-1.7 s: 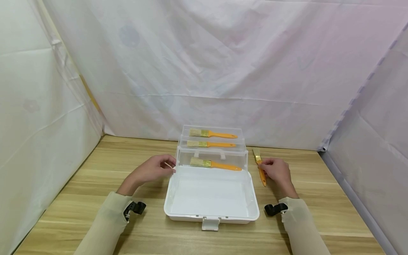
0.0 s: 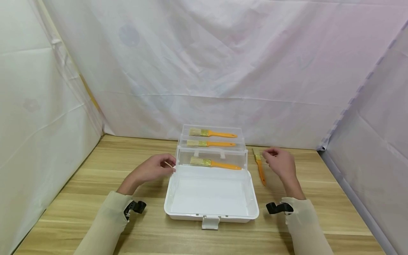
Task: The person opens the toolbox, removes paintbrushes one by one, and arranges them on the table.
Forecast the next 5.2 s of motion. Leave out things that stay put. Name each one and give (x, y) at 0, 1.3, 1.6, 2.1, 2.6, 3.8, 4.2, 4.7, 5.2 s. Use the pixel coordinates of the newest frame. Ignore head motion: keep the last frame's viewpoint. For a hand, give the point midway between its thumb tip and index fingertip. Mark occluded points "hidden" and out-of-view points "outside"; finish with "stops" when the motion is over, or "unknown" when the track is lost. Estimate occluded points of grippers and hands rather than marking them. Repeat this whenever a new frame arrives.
orange-handled paintbrush: (215, 164) (215, 164) (215, 164) (215, 164) (216, 164) (215, 175) (217, 177) stops
right hand: (265, 153) (241, 158) (235, 162) (227, 163) (224, 167) (222, 175) (221, 176) stops

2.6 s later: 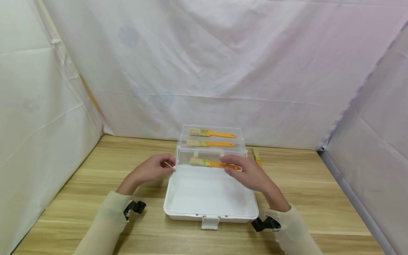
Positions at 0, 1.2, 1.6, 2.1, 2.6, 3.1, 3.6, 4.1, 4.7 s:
orange-handled paintbrush: (215, 164) (215, 175) (217, 177) (218, 177) (218, 177) (221, 175) (225, 170) (235, 163) (250, 156)
right hand: (223, 167) (221, 175) (221, 176) (221, 178) (220, 179) (222, 177) (226, 172) (235, 164) (250, 157)

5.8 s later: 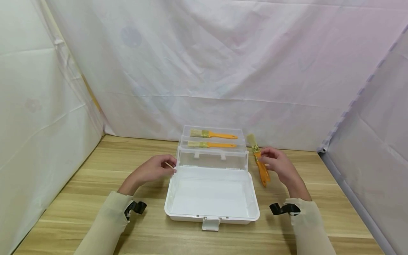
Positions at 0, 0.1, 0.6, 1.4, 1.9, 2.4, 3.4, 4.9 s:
orange-handled paintbrush: (259, 158) (259, 159) (263, 163) (269, 165) (270, 167) (271, 167) (271, 168) (273, 176)
right hand: (260, 157) (260, 157) (264, 160) (272, 162) (272, 164) (273, 166) (274, 167) (265, 152)

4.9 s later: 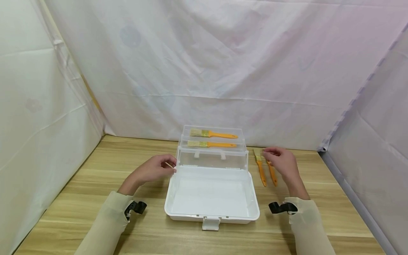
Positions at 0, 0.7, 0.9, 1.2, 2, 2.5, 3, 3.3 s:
right hand: (265, 152) (255, 150) (251, 151) (246, 152) (244, 152) (238, 143) (227, 139) unknown

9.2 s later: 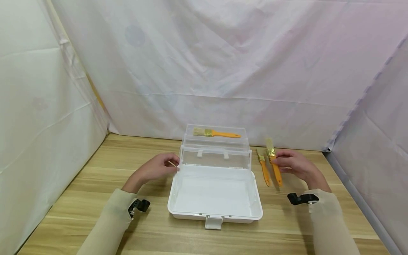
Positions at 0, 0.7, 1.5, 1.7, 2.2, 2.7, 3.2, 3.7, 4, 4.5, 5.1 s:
orange-handled paintbrush: (274, 162) (285, 164) (285, 166) stops
right hand: (274, 160) (284, 162) (287, 164) (286, 164) (287, 164) (289, 165) (289, 166) (289, 167) (289, 166) (291, 164) (286, 159)

